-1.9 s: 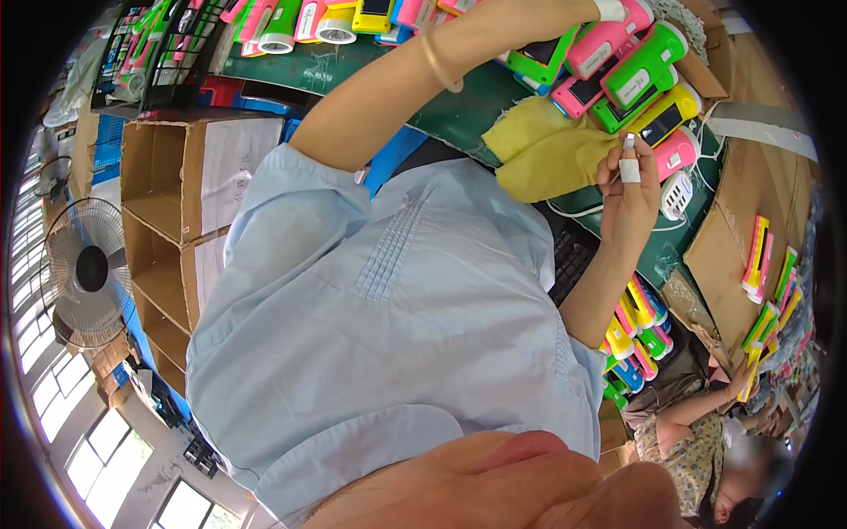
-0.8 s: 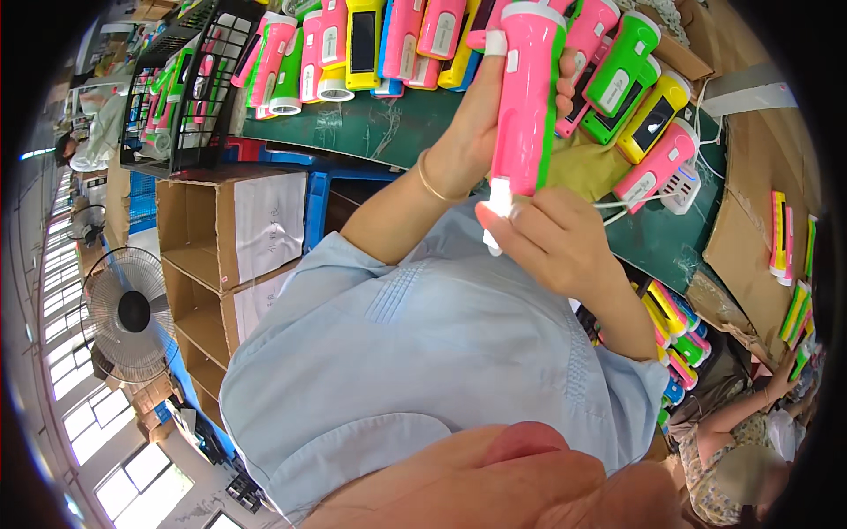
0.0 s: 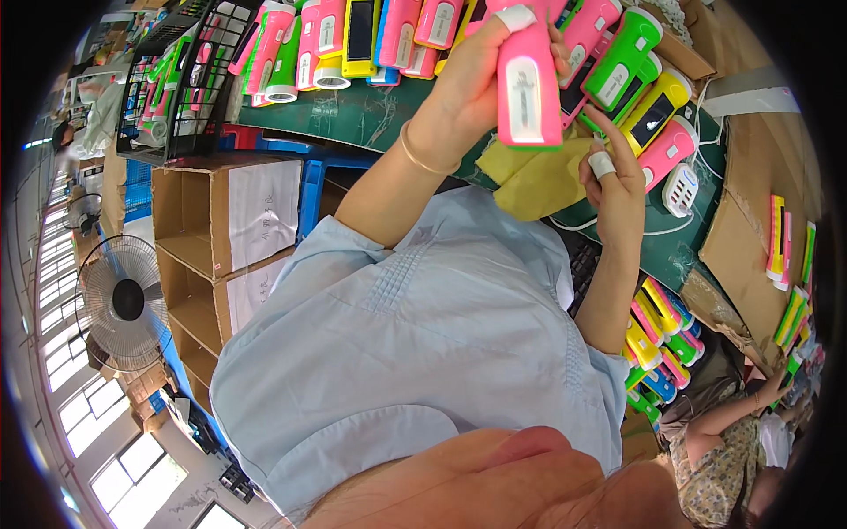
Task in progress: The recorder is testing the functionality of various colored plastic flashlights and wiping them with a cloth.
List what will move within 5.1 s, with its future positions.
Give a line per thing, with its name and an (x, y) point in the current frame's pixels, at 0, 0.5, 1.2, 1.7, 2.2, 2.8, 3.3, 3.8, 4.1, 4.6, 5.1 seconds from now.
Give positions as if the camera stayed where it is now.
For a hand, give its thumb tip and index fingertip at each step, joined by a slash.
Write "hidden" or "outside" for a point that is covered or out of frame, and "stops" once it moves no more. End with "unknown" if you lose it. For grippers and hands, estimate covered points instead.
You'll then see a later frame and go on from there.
pink and green flashlight: (528, 77) (535, 99) (559, 116) (561, 113) (558, 107) (573, 83) (573, 110) (764, 213) (738, 318) stops
pink and green flashlight: hidden hidden hidden hidden hidden hidden hidden hidden hidden (591, 38) (546, 83)
left hand: (521, 15)/(552, 31) (563, 73)/(553, 50) (591, 150)/(580, 78) (581, 143)/(564, 73) (583, 83)/(581, 60) (506, 11)/(577, 33) (541, 27)/(603, 71) outside outside (569, 46)/(570, 8) (566, 55)/(581, 72)
right hand: (598, 151)/(581, 124) (590, 141)/(580, 119) (602, 137)/(592, 134) (592, 126)/(593, 135) (590, 139)/(575, 115) (557, 126)/(583, 115) (577, 135)/(564, 122) (729, 216)/(737, 204) (690, 160)/(692, 141) (563, 106)/(591, 81) (578, 175)/(571, 156)

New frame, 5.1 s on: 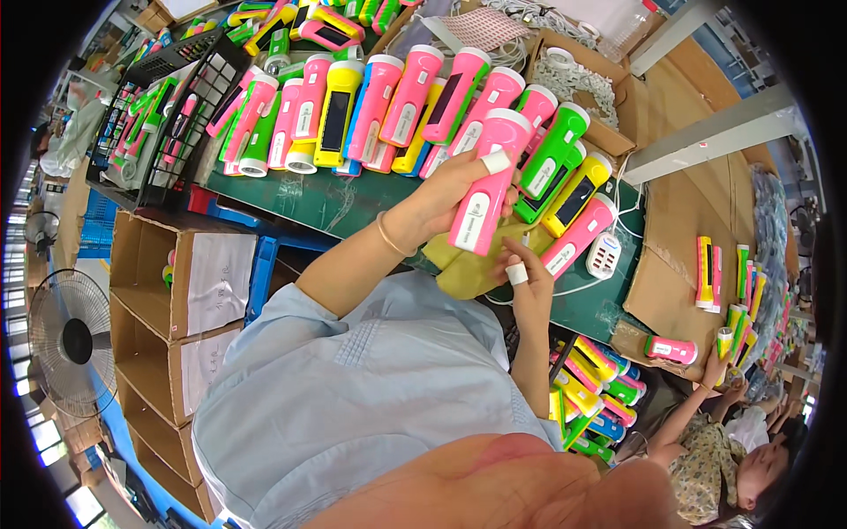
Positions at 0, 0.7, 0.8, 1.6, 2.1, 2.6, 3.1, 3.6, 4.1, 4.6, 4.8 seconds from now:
pink and green flashlight: (488, 183) (497, 230) (499, 246) (485, 269) (492, 215) (497, 196) (498, 202) (501, 197) (507, 153) (492, 189) (493, 181)
white charging cable: (499, 302) (499, 302) (499, 302) (499, 302) (553, 289) (506, 302) (508, 302) (508, 302) (508, 302) (502, 301) (501, 301)
left hand: (507, 158)/(518, 171) (520, 207)/(526, 216) (523, 231)/(524, 229) (516, 275)/(512, 259) (512, 173)/(524, 194) (520, 171)/(520, 180) (532, 187)/(528, 176) (523, 196)/(518, 169) (529, 166)/(495, 98) (525, 146)/(523, 137) (504, 145)/(521, 139)
right hand: (511, 257)/(505, 241) (574, 212)/(553, 206) (560, 188)/(544, 182) (509, 207)/(506, 207) (495, 258)/(493, 253) (535, 253)/(530, 237) (535, 255)/(530, 238) (532, 255)/(526, 240) (543, 247)/(540, 239) (531, 223)/(531, 215) (536, 227)/(538, 218)

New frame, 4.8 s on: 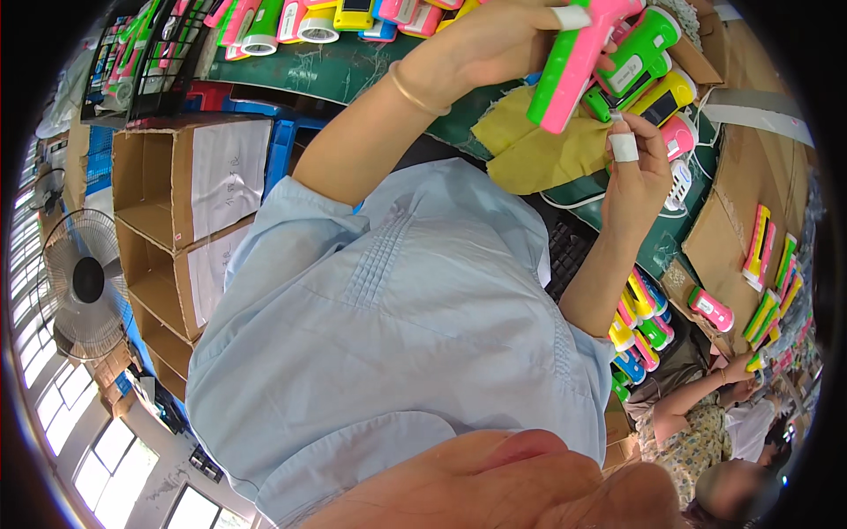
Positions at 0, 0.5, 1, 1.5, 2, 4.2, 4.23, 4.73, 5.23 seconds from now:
pink and green flashlight: (574, 60) (567, 73) (588, 59) (588, 65) (552, 49) hidden hidden hidden hidden
white charging cable: (573, 205) (577, 204) (591, 211) (595, 203) (570, 204) (556, 201) (556, 202) (552, 199) (553, 209)
left hand: (595, 21)/(612, 23) (588, 35)/(600, 60) (612, 25)/(624, 45) (616, 42)/(624, 31) (584, 35)/(576, 27) (128, 327)/(120, 297) (136, 333)/(132, 284) (146, 404)/(139, 438) outside
right hand: (616, 128)/(619, 119) (604, 136)/(608, 128) (616, 116)/(623, 106) (603, 107)/(603, 97) (590, 143)/(595, 137) (576, 142)/(580, 136) (576, 143)/(580, 138) (573, 146)/(579, 143) (570, 167)/(575, 163)

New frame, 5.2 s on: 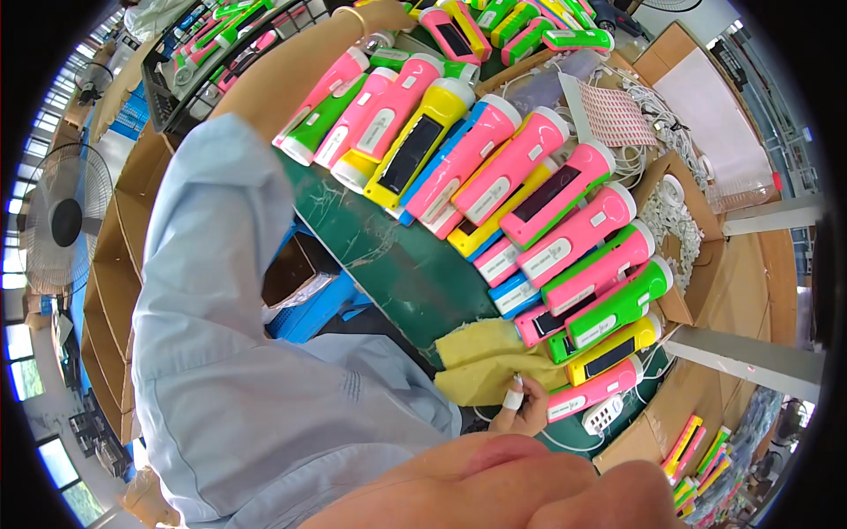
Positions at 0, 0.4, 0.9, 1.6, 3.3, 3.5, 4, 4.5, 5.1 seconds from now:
white charging cable: (483, 417) (483, 419) (494, 418) (510, 418) stops
green and yellow flashlight: hidden (440, 24) (529, 110) (378, 252) (529, 433) (613, 402) (626, 386) stops
yellow and green flashlight with solar panel: (418, 143) (418, 143) (418, 143) (418, 143) (530, 369) (634, 341) (636, 357) (617, 353) (617, 353)
pink and green flashlight with solar panel: (449, 36) (449, 36) (449, 36) (449, 36) (449, 36) (449, 36) (449, 36) (449, 36) (459, 56)
left hand: (393, 36)/(392, 28) (458, 13)/(453, 13) (538, 124)/(562, 84) (403, 246)/(400, 225) (529, 384)/(546, 354) (606, 364)/(634, 318) (588, 376)/(620, 365) (418, 273)/(433, 265) (452, 46)/(460, 42)
right hand: (515, 384)/(521, 381) (519, 385)/(526, 382) (527, 371)/(534, 366) (418, 312)/(429, 298) (511, 411)/(534, 397) (607, 389)/(623, 385) (575, 383)/(613, 399) (557, 414)/(590, 417) (585, 89)/(579, 78)

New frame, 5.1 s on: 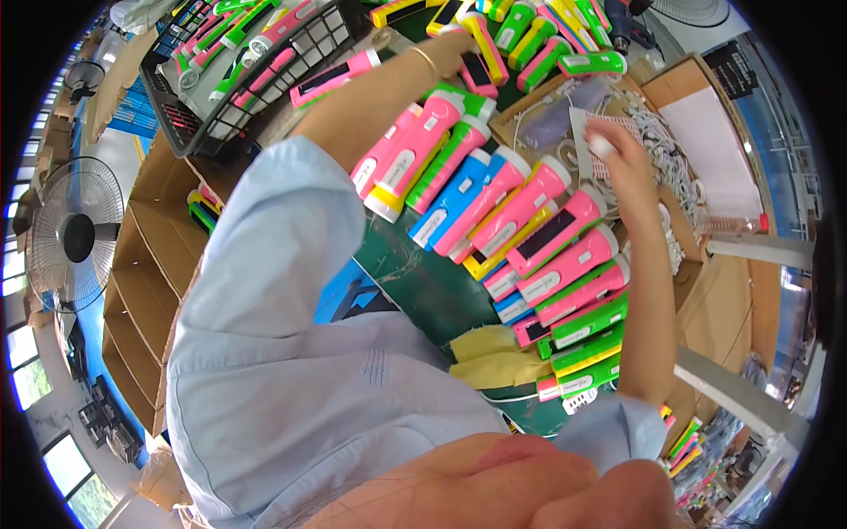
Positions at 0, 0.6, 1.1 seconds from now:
pink and green flashlight with solar panel: (474, 66) (477, 59) (465, 36)
yellow and pink flashlight with solar panel: (486, 48) (510, 62) (522, 70)
left hand: (468, 55)/(475, 50) (497, 51)/(494, 55) (478, 33)/(490, 47)
right hand: (594, 141)/(590, 125) (510, 68)/(504, 73) (519, 75)/(518, 81)

